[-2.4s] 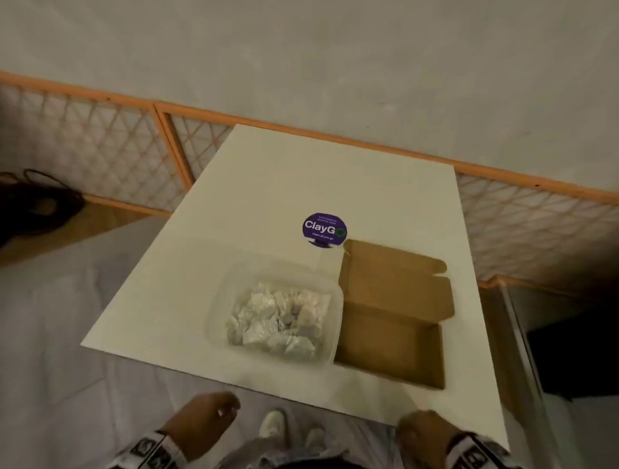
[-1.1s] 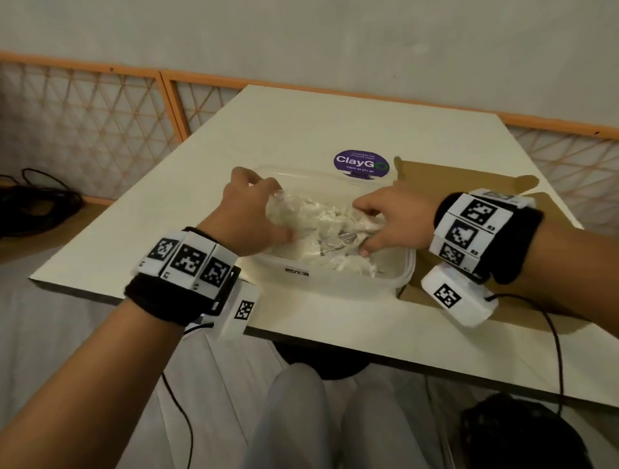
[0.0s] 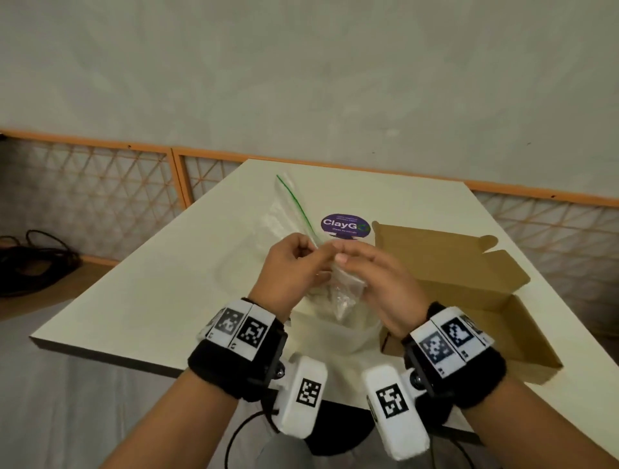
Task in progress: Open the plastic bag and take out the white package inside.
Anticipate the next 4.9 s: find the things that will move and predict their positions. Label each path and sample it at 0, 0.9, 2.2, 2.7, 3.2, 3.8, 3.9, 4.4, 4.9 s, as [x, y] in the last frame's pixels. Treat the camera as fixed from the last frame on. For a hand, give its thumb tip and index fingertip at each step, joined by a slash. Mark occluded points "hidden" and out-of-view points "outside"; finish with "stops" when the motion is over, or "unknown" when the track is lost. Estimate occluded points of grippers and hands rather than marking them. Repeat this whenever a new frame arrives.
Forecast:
clear zip bag with green seal: [324, 266] [323, 265] [343, 254] [328, 252] [336, 257] [337, 254] [333, 258] [334, 260] [338, 252]
bunch of white packets: hidden hidden [345, 275] [336, 274] [336, 277] [335, 276] [332, 278] [334, 269] [338, 269]
left hand: [335, 244]/[316, 256] [336, 240]/[330, 252] [289, 208]/[291, 205] [275, 207]/[292, 233] [302, 241]/[301, 232] [303, 226]/[293, 230] [297, 230]/[293, 231] [317, 231]/[327, 239] [322, 218]/[337, 229]
right hand: [330, 259]/[323, 242] [325, 256]/[336, 262] [360, 206]/[365, 220] [333, 239]/[368, 236] [378, 253]/[376, 236] [366, 225]/[363, 225] [360, 243]/[364, 232] [357, 245]/[351, 239] [364, 236]/[364, 242]

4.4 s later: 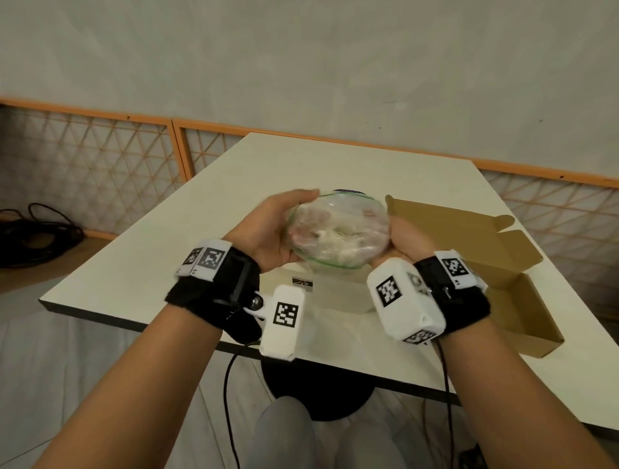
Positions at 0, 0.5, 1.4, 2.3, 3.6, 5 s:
clear zip bag with green seal: [339, 230] [343, 222] [349, 209] [335, 192] [345, 217] [342, 235]
bunch of white packets: [339, 240] [342, 239] [349, 218] [336, 192] [340, 212] [341, 228]
left hand: [322, 200]/[332, 209] [328, 186]/[343, 197] [327, 191]/[324, 199] [295, 196]/[310, 197] [305, 193]/[315, 203] [327, 194]/[320, 206]
right hand: [362, 216]/[356, 211] [369, 207]/[368, 213] [376, 169]/[370, 197] [376, 197]/[378, 195] [385, 195]/[377, 204] [347, 203]/[362, 190]

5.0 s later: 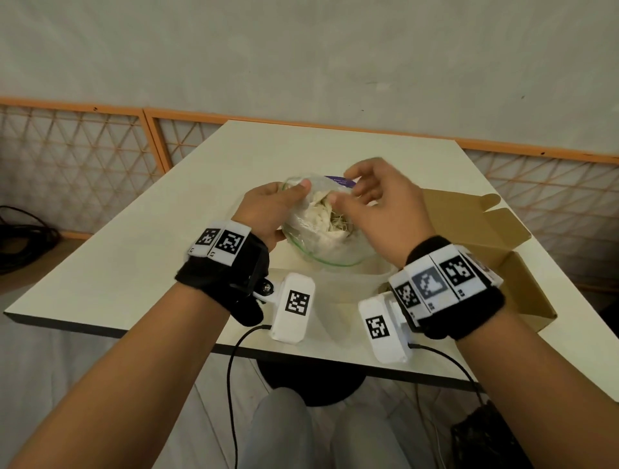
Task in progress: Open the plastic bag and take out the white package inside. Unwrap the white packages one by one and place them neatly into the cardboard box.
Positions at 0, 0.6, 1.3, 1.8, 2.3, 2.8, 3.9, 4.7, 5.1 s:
clear zip bag with green seal: [327, 224] [331, 225] [329, 219] [330, 232] [338, 233] [336, 240] [324, 242] [316, 240] [322, 216]
bunch of white packets: [326, 217] [331, 213] [331, 210] [330, 222] [331, 217] [333, 210] [318, 184] [246, 168] [298, 199]
left hand: [309, 182]/[303, 195] [303, 182]/[311, 193] [297, 214]/[306, 210] [301, 215]/[301, 193] [316, 224]/[321, 195] [308, 234]/[318, 206] [325, 142]/[338, 162] [245, 139]/[267, 149] [299, 166]/[323, 178]
right hand: [330, 191]/[346, 176] [331, 212]/[329, 193] [342, 188]/[337, 183] [340, 207]/[335, 204] [333, 220]/[342, 210] [342, 211]/[339, 191] [303, 188]/[307, 139] [299, 217]/[292, 203] [406, 255]/[400, 241]

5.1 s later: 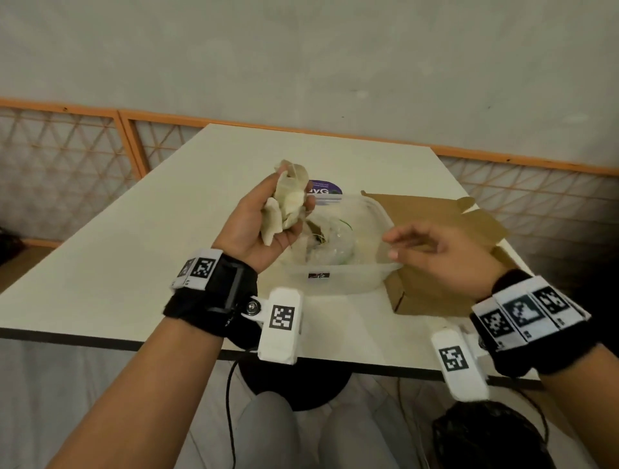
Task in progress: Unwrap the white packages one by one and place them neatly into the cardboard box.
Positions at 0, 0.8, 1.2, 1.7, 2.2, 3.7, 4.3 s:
bunch of white packets: [284, 200] [337, 195] [346, 281] [336, 282] [328, 279] [329, 276] [322, 275]
white tea bag packet: hidden hidden hidden [348, 274] [360, 276] [354, 252] [379, 259]
open brown cardboard box: [440, 250] [457, 265] [455, 277] [450, 281] stops
left hand: [285, 169]/[308, 180] [335, 164]/[361, 181] [363, 257]/[372, 270] [339, 248]/[351, 265] [341, 266]/[344, 259] [335, 257]/[338, 252] [332, 252]/[337, 252]
right hand: [388, 253]/[382, 240] [389, 300]/[376, 287] [388, 323]/[372, 300] [345, 276]/[354, 279] [372, 270]/[374, 264] [359, 269]/[361, 249] [383, 264]/[392, 238]

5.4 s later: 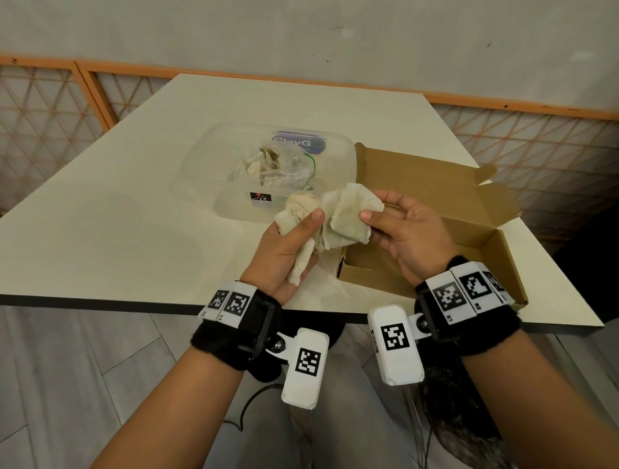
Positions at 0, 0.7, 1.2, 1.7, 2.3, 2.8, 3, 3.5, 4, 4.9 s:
white tea bag packet: [349, 215] [342, 224] [342, 222] [353, 231] [394, 203] [372, 215] [372, 211] [371, 222] [368, 200] [368, 200]
left hand: [326, 199]/[327, 207] [328, 212]/[328, 208] [330, 225]/[329, 212] [335, 231]/[338, 214] [332, 221]/[328, 218] [324, 219]/[328, 215] [324, 219]/[328, 214] [324, 220]/[327, 215] [293, 198]/[316, 200] [319, 216]/[322, 212]
right hand: [360, 213]/[367, 195] [349, 214]/[347, 209] [349, 209]/[352, 201] [342, 217]/[340, 208] [386, 203]/[393, 202] [372, 209]/[378, 207] [374, 206]/[383, 201] [368, 213]/[381, 213] [349, 185]/[368, 185] [372, 179]/[373, 178]

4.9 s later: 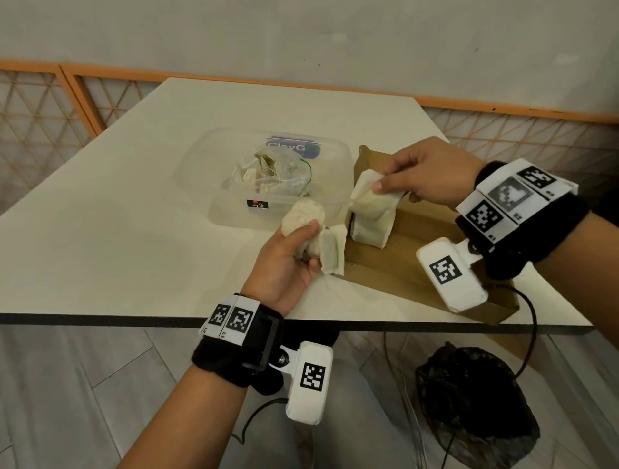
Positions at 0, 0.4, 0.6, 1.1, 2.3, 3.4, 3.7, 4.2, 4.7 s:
bunch of white packets: [306, 228] [306, 228] [306, 227] [306, 228] [294, 221] [292, 226] stops
white tea bag packet: [373, 196] [377, 238] [376, 230] [365, 232] stops
white tea bag packet: [333, 250] [334, 254] [334, 253] [335, 254] [339, 237] [410, 241] [408, 235] [411, 229] [396, 234]
left hand: [317, 222]/[320, 219] [333, 236]/[322, 218] [332, 235]/[321, 217] [330, 235]/[321, 218] [322, 223]/[315, 206] [312, 219]/[311, 218] [313, 220]/[311, 217] [315, 221]/[312, 219] [292, 220]/[301, 213]
right hand: [370, 185]/[372, 184] [370, 227]/[370, 222] [366, 221]/[367, 217] [393, 224]/[401, 232] [331, 230]/[337, 234] [408, 226]/[412, 226] [411, 225]/[411, 224] [411, 220]/[412, 217] [398, 207]/[402, 197]

